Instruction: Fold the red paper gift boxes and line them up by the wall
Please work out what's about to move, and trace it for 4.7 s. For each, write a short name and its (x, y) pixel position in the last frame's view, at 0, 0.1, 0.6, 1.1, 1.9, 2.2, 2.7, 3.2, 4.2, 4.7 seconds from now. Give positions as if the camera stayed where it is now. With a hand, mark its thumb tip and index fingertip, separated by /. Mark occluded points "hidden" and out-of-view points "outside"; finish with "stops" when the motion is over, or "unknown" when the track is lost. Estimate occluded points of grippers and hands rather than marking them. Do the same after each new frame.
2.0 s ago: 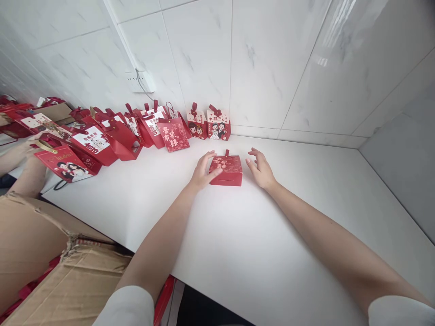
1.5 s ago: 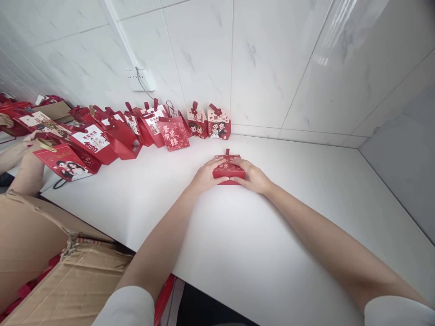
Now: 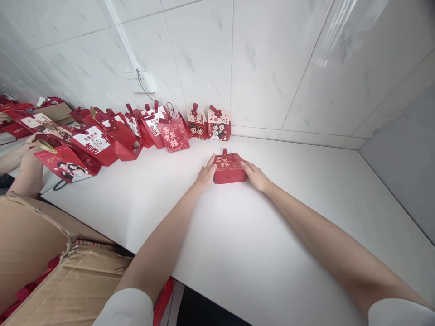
red floral paper gift box: (229, 168) (229, 167) (228, 161) (235, 162) (230, 170) (228, 182) (240, 194) (242, 197) (235, 193) (239, 195)
left hand: (215, 164)/(215, 153) (216, 164)/(214, 151) (215, 166)/(214, 158) (224, 174)/(222, 168) (231, 175)/(226, 154) (212, 168)/(224, 162) (239, 184)/(238, 180) (243, 187)/(242, 186) (235, 179)/(234, 174) (239, 184)/(234, 185)
right hand: (242, 162)/(236, 160) (242, 163)/(233, 161) (241, 165)/(245, 156) (249, 158)/(242, 154) (245, 157)/(246, 143) (238, 162)/(240, 163) (245, 171)/(230, 167) (245, 173)/(237, 177) (245, 162)/(240, 157) (237, 176)/(242, 179)

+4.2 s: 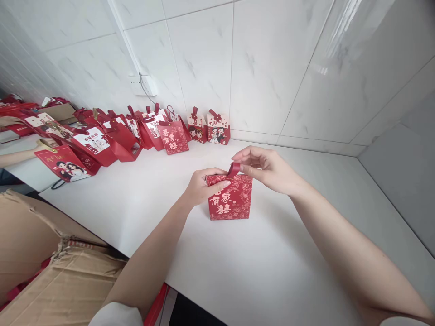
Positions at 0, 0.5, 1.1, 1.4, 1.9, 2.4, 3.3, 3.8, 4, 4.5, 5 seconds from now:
left hand: (230, 183)/(229, 179) (234, 189)/(230, 190) (228, 178)/(222, 182) (223, 174)/(219, 176) (221, 172)/(220, 172) (219, 178)/(220, 178) (219, 177)/(220, 178) (219, 178)/(221, 179) (219, 178)/(222, 178) (228, 182)/(222, 179) (226, 178)/(221, 181)
right hand: (240, 167)/(235, 162) (232, 181)/(237, 185) (228, 172)/(236, 180) (230, 175)/(232, 176) (231, 173)/(232, 177) (233, 177)/(230, 178) (235, 179)/(233, 179) (235, 180)/(233, 180) (236, 179)/(232, 179) (229, 177)/(230, 178) (229, 173)/(232, 177)

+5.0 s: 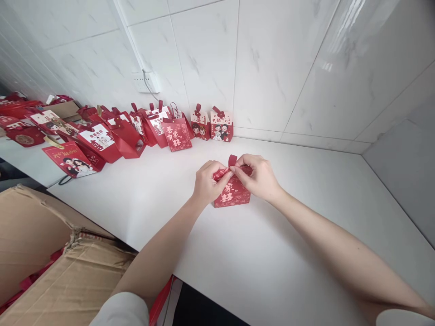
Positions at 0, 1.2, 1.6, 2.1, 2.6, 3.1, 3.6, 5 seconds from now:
red floral paper gift box: (232, 187) (233, 187) (233, 188) (232, 187) (231, 188) (231, 189) (231, 187) (228, 162)
left hand: (231, 173)/(226, 176) (229, 168)/(227, 172) (234, 175)/(227, 172) (233, 173)/(229, 170) (229, 169)/(227, 172) (228, 168)/(227, 171) (225, 166)/(224, 172) (214, 162)/(218, 168)
right hand: (234, 168)/(237, 172) (235, 165)/(237, 167) (237, 162)/(236, 167) (239, 159)/(235, 165) (231, 167)/(233, 169) (232, 167)/(233, 171) (231, 165)/(234, 168) (240, 166)/(234, 160)

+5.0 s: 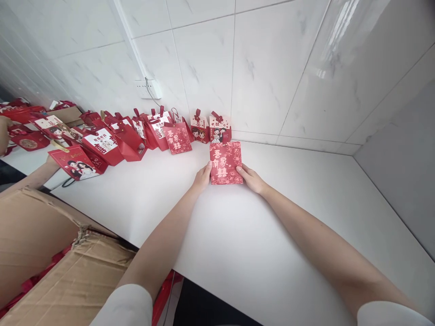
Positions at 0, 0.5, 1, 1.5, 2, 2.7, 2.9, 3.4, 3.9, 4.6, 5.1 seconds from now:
red floral paper gift box: (226, 163) (217, 177) (220, 182) (220, 182) (223, 168) (224, 161) (224, 160) (220, 173) (219, 170) (201, 182) (204, 181)
left hand: (214, 163)/(218, 169) (210, 160)/(210, 157) (220, 165)/(220, 171) (219, 163)/(217, 172) (210, 161)/(214, 162) (212, 162)/(218, 164) (210, 161)/(213, 163) (190, 154)/(204, 161) (224, 164)/(222, 156) (184, 147)/(181, 160) (207, 191)/(199, 183)
right hand: (238, 167)/(232, 162) (228, 182)/(228, 165) (229, 180)/(226, 167) (229, 180)/(223, 169) (230, 173)/(235, 158) (238, 165)/(238, 174) (238, 166)/(238, 173) (226, 184)/(225, 181) (243, 168)/(244, 164) (242, 169)/(242, 168) (238, 171)/(239, 169)

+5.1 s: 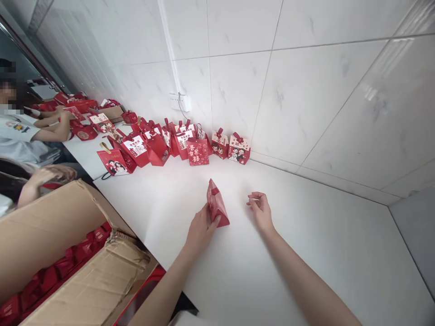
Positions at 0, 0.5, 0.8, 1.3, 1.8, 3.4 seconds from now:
red floral paper gift box: (217, 204) (223, 189) (222, 191) (231, 204) (238, 202) (241, 189)
left hand: (218, 215)/(212, 202) (211, 178)/(215, 174) (223, 182)/(223, 183) (232, 192)/(231, 194) (226, 192)/(232, 190) (232, 199)/(234, 187)
right hand: (251, 198)/(253, 195) (237, 185)/(238, 177) (220, 177)/(222, 176) (231, 184)/(228, 182) (253, 186)/(246, 165) (254, 187)/(250, 186)

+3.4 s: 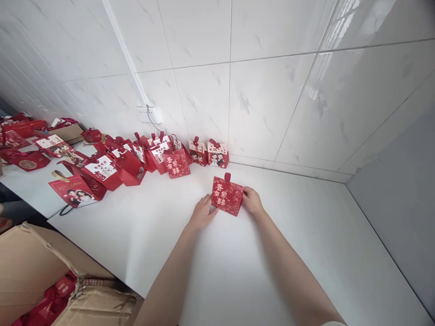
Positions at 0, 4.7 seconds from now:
right hand: (239, 192)/(235, 192) (198, 226)/(197, 228)

